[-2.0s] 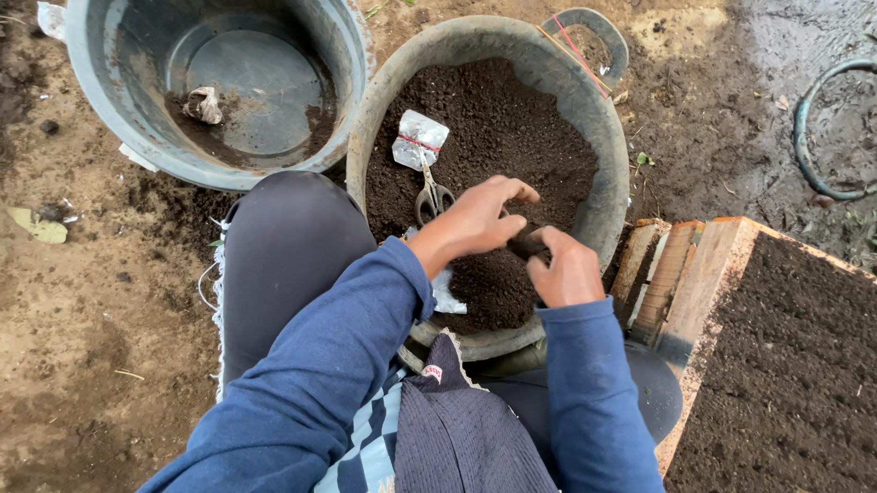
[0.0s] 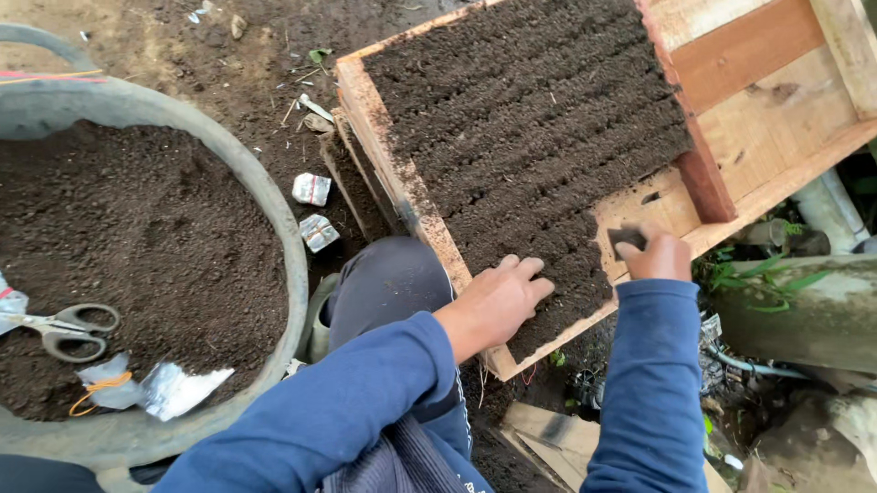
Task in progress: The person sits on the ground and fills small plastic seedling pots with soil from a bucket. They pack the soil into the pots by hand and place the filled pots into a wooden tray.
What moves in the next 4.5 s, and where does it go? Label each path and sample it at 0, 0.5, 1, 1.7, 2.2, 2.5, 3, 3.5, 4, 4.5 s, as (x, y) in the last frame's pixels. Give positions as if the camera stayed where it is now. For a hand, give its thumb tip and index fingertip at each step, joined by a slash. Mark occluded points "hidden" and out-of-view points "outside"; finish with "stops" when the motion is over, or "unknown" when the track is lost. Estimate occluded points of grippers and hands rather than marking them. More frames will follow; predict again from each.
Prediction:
metal scissors: (58, 329) (58, 329) (58, 329) (58, 329) (58, 329) (58, 329) (58, 329) (58, 329) (58, 329) (76, 330)
small plastic seedling pot: hidden hidden (178, 343) (198, 330) (161, 351) (156, 333) (175, 305) (156, 308) (144, 312) outside
left hand: (526, 320)/(538, 298) (200, 304)/(188, 290) (172, 353)/(171, 352) (164, 314)/(187, 314) (156, 346)/(158, 364) (129, 327)/(133, 346) (173, 311)/(170, 334) (174, 309)/(175, 331) (174, 335)/(166, 304) outside
right hand: (612, 251)/(627, 234) (588, 223)/(599, 217) (313, 245)/(311, 225) (179, 315)/(180, 302) (167, 374)/(170, 360) (132, 276)/(121, 250) (155, 217)/(152, 235) (150, 302)/(135, 304) (175, 322)/(150, 314) (75, 322)/(72, 302)

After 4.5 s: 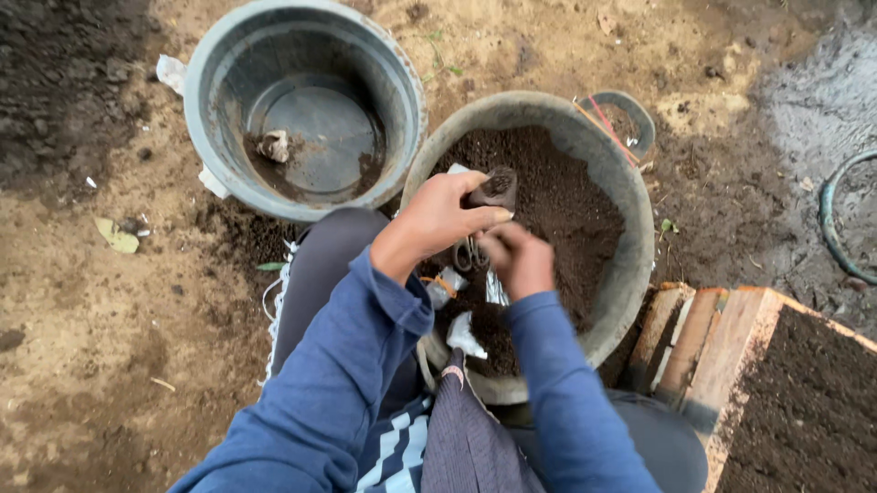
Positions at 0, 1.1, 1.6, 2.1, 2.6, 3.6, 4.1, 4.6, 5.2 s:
metal scissors: (469, 251) (498, 284) (511, 250) (519, 207) stops
small plastic seedling pot: (493, 190) (513, 217) (509, 211) (525, 266) (535, 283) outside hidden hidden hidden
small plastic seedling pot: (496, 288) (496, 288) (496, 288) (496, 288) (496, 288) (496, 288) (496, 288) (478, 279) (565, 269)
left hand: (506, 220)/(495, 194) (526, 246)/(522, 229) (524, 241)/(519, 217) (534, 289)/(536, 260) (546, 316)/(548, 285) outside (701, 450)/(725, 439) (474, 281)/(468, 262) (542, 286)/(541, 266)
right hand: (481, 250)/(492, 240) (479, 294)/(505, 260) (500, 269)/(516, 244) (518, 299)/(524, 292) (592, 250)/(579, 282) outside outside outside (552, 289)/(555, 292)

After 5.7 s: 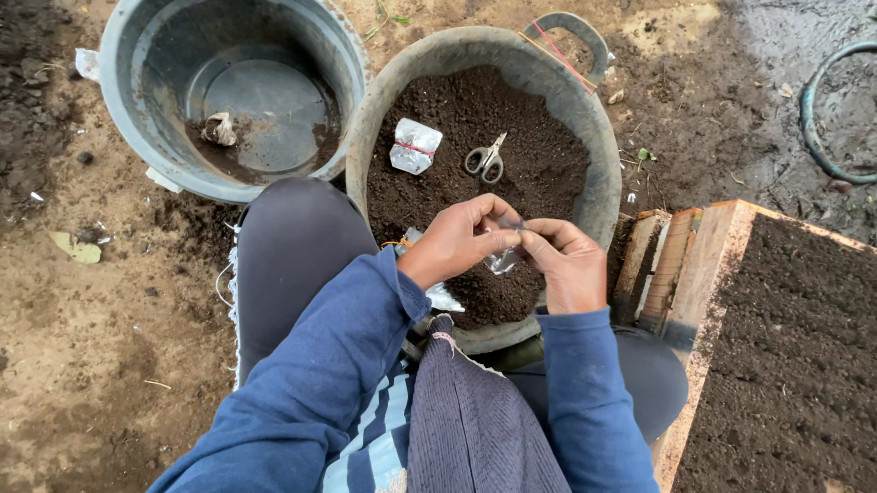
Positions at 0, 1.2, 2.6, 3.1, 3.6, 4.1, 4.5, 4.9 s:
metal scissors: (486, 159) (486, 159) (486, 159) (486, 159) (491, 154) (489, 214) (497, 194) (485, 203)
small plastic seedling pot: (504, 249) (485, 238) (483, 228) (474, 223) (451, 142) (460, 146) (472, 155) (470, 171)
left hand: (518, 241)/(517, 229) (474, 240)/(469, 254) (501, 266)/(497, 252) (479, 242)/(480, 230) (470, 176)/(464, 160) (479, 174)/(473, 166) (484, 187)/(483, 170) (478, 193)/(480, 170)
right hand: (522, 241)/(528, 230) (541, 196)/(521, 199) (510, 248)/(507, 240) (507, 244)/(501, 234) (486, 194)/(511, 164) (463, 236)/(488, 201) (481, 220)/(502, 195) (509, 217)/(502, 205)

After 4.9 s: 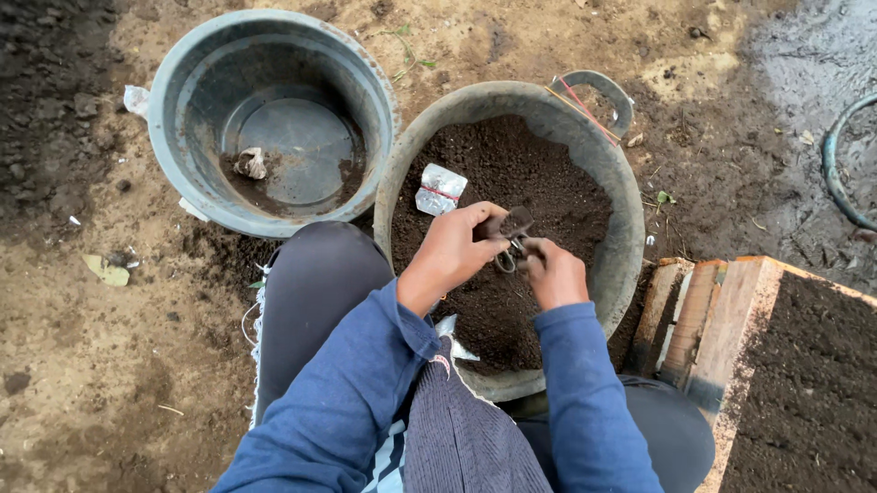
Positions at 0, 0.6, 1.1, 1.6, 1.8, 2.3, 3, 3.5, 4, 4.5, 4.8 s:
metal scissors: (510, 249) (503, 229) stops
small plastic seedling pot: (502, 226) (516, 278) (527, 285) (549, 302) (571, 305) outside hidden hidden hidden hidden hidden
stack of flat plastic sleeves: (455, 338) (455, 338) (455, 338) (455, 338) (455, 338) (455, 338) (455, 338) (457, 348) (526, 300) (536, 307) (539, 309)
left hand: (507, 246)/(510, 223) (534, 303)/(536, 280) (545, 317)/(546, 291) (528, 323)/(528, 305) (555, 326)/(553, 294) outside (567, 325)/(577, 309) (453, 329)/(445, 315) (518, 309)/(507, 301) (542, 285)/(532, 282) (549, 292)/(540, 291)
right hand: (533, 264)/(526, 251) (622, 236)/(595, 256) (587, 247)/(580, 285) (553, 320)/(555, 292) (568, 322)/(571, 292) outside outside (620, 389)/(619, 368) (531, 307)/(534, 295) (539, 301)/(547, 291) (550, 302)/(557, 294)

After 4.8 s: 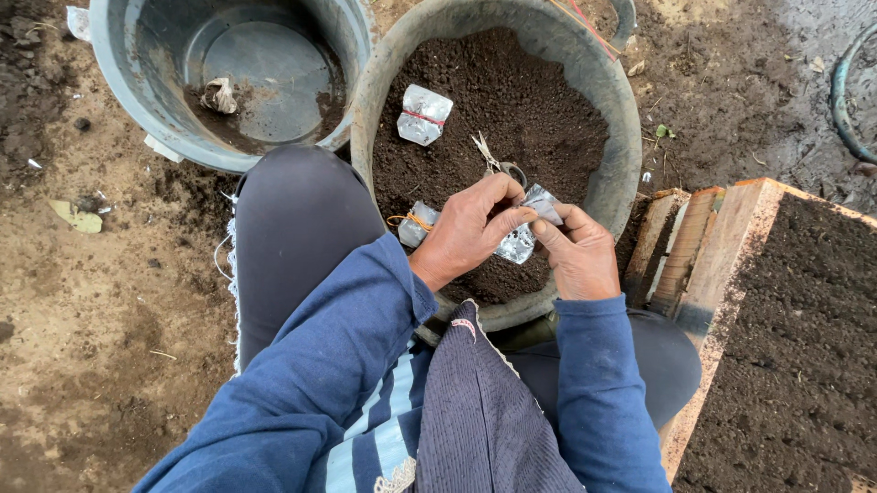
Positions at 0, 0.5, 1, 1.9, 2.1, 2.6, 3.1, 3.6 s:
stack of flat plastic sleeves: (522, 230) (503, 239) (487, 247) (458, 265) (451, 270) stops
small plastic seedling pot: hidden hidden hidden (501, 230) (505, 236) (508, 224) (517, 217) (521, 206)
left hand: (532, 211)/(523, 212) (505, 198)/(508, 213) (491, 218)/(477, 229) (515, 210)/(498, 212) (515, 210)/(501, 217) (513, 220)/(506, 215) (513, 239)/(504, 234) (520, 249)/(512, 215)
right hand: (536, 229)/(543, 222) (525, 203)/(517, 233) (522, 188)/(518, 198) (520, 228)/(533, 197) (515, 239)/(528, 210) (526, 222)/(529, 212) (535, 221)/(541, 214) (535, 217)/(542, 213)

